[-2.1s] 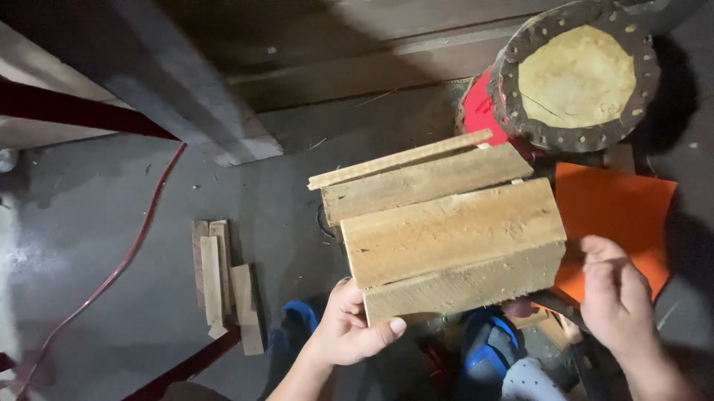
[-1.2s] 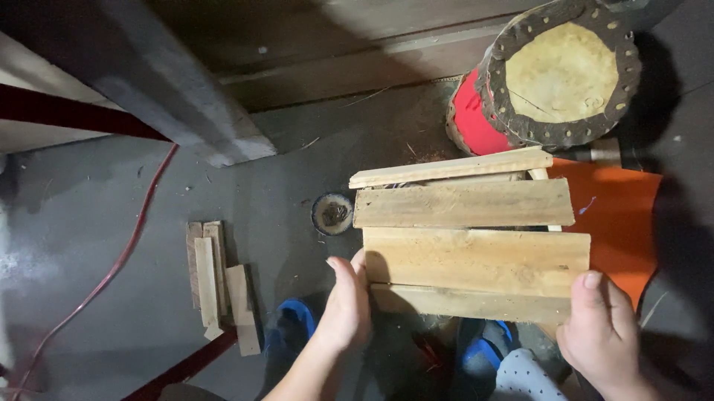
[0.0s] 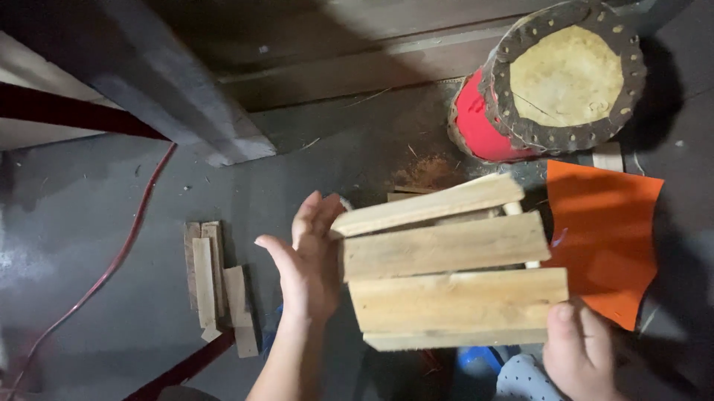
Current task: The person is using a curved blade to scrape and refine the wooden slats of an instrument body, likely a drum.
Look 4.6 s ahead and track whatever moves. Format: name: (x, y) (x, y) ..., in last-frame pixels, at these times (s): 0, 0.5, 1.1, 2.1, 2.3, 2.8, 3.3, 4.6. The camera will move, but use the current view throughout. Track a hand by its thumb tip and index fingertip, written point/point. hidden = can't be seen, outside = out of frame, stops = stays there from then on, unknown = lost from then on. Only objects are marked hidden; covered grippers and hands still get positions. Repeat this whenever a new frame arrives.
slatted wooden drum body: (448, 264) (438, 270) (475, 260) (470, 259) (471, 253) (458, 262) (361, 216) (409, 228)
curved dark sickle blade: (564, 309) (564, 309) (564, 309) (564, 309) (564, 309) (564, 309) (564, 309) (531, 295)
left hand: (258, 241)/(320, 197) (265, 262)/(342, 205) (285, 250)/(328, 213) (320, 271)/(346, 207) (333, 262)/(374, 240) (398, 287)/(392, 231) (316, 255)/(302, 222) (373, 313)/(363, 267)
right hand: (565, 308)/(543, 321) (540, 326)/(526, 313) (595, 295)/(569, 311) (592, 313)/(595, 303) (602, 273)/(581, 288) (587, 257)/(552, 250) (526, 279)/(526, 274) (538, 305)/(551, 303)

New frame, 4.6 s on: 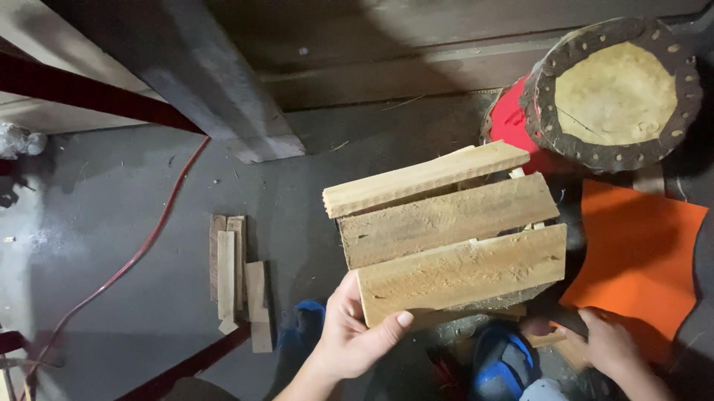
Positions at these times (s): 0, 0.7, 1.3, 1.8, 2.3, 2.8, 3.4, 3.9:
slatted wooden drum body: (446, 236) (450, 238) (460, 240) (448, 243) (442, 240) (414, 219) (436, 232) (454, 247)
curved dark sickle blade: (561, 316) (562, 318) (562, 316) (566, 316) (563, 315) (607, 273) (453, 316) (497, 291)
left hand: (406, 319)/(396, 272) (421, 329)/(421, 299) (404, 333)/(409, 293) (381, 307)/(375, 261) (378, 298)/(373, 250) (355, 269)/(342, 235) (390, 285)/(374, 245) (402, 291)/(385, 253)
right hand: (564, 328)/(577, 327) (568, 331)/(582, 328) (565, 329)/(579, 322) (566, 329)/(579, 321) (572, 332)/(581, 329) (614, 314)/(621, 326) (511, 375)/(526, 340) (537, 350)/(567, 339)

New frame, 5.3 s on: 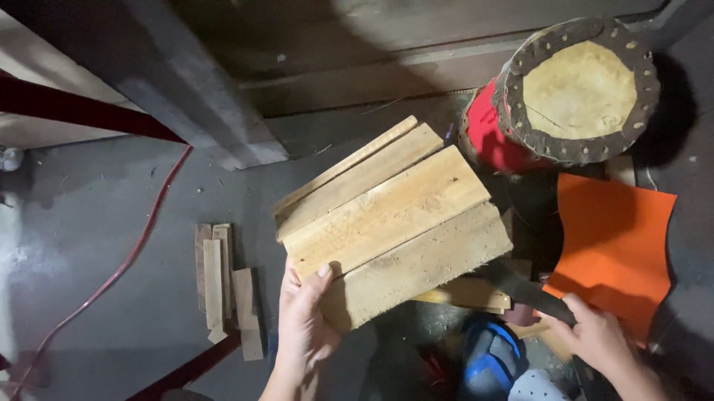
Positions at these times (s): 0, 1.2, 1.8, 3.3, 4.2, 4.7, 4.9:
slatted wooden drum body: (393, 225) (430, 250) (444, 269) (444, 268) (430, 263) (430, 260) (424, 255)
curved dark sickle blade: (533, 296) (660, 290) stops
left hand: (330, 270)/(315, 240) (370, 286)/(353, 253) (401, 308)/(383, 269) (396, 301)/(380, 262) (384, 296)/(362, 261) (379, 293)/(358, 261) (373, 287)/(351, 254)
right hand: (549, 321)/(562, 305) (570, 288)/(577, 280) (517, 296)/(523, 304) (537, 294)/(539, 304) (504, 306)/(510, 308) (517, 305)/(520, 313) (496, 316)/(509, 312)

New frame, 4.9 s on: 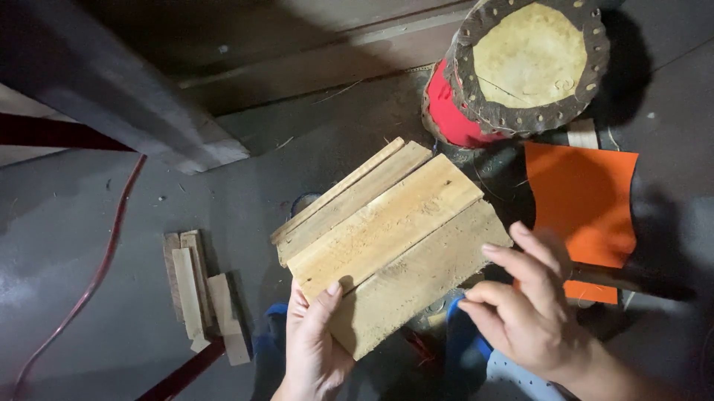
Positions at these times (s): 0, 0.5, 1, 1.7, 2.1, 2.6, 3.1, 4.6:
slatted wooden drum body: (390, 245) (397, 249) (407, 255) (360, 235) (367, 236) (374, 237) (385, 245) (392, 244)
left hand: (339, 286)/(316, 253) (345, 288)/(322, 259) (348, 287)/(332, 256) (307, 277)/(285, 255) (306, 277)/(292, 261) (310, 279)/(295, 258) (327, 284)/(308, 257) (332, 287)/(311, 255)
right hand: (463, 301)/(476, 295) (473, 288)/(473, 304) (490, 306)/(489, 311) (519, 255)/(526, 257) (516, 255)/(524, 256) (507, 262)/(511, 258) (484, 273)/(490, 271) (650, 206)/(643, 198)

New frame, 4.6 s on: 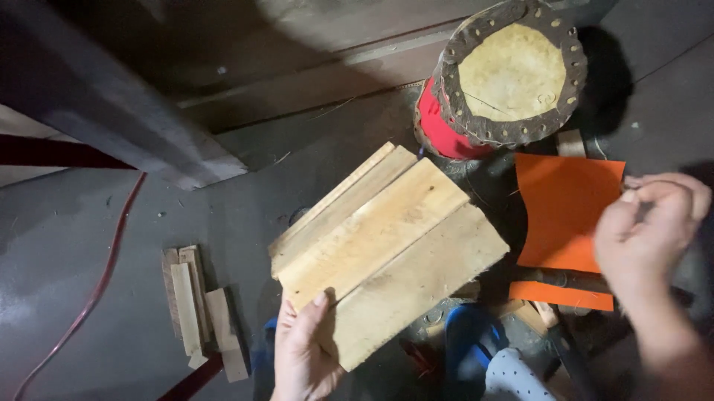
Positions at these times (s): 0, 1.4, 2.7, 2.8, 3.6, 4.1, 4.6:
curved dark sickle blade: (558, 277) (558, 277) (558, 277) (558, 277) (523, 276) stops
left hand: (328, 298)/(307, 266) (341, 304)/(320, 282) (339, 292)/(319, 264) (341, 294)/(323, 266) (366, 301)/(348, 257) (358, 296)/(351, 260) (363, 297)/(353, 261)
right hand: (634, 212)/(626, 204) (473, 287)/(479, 298) (509, 276)/(514, 276) (510, 279)/(523, 277) (524, 282)/(537, 278) stops

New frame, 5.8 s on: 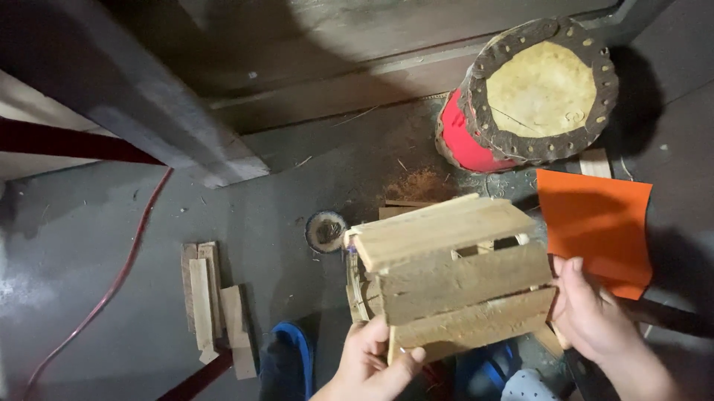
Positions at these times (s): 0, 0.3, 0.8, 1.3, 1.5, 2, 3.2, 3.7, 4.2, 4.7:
slatted wooden drum body: (450, 278) (455, 280) (468, 267) (475, 266) (482, 265) (462, 257) (461, 261) stops
left hand: (418, 346)/(430, 325) (420, 346)/(431, 326) (352, 299)/(406, 290) (371, 305)/(396, 316) (376, 306)/(401, 325) (332, 269)/(373, 259) (370, 277)/(392, 257) (373, 284)/(396, 262) (363, 267)/(392, 263) (361, 264)/(391, 262)
right hand: (572, 257)/(524, 248) (567, 263)/(539, 272) (576, 310)/(579, 277) (592, 301)/(587, 285) (606, 294)/(586, 292) (570, 298)/(561, 295) (559, 255)/(541, 256) (561, 264)/(538, 265) (561, 266)/(543, 276) (560, 263)/(547, 266)

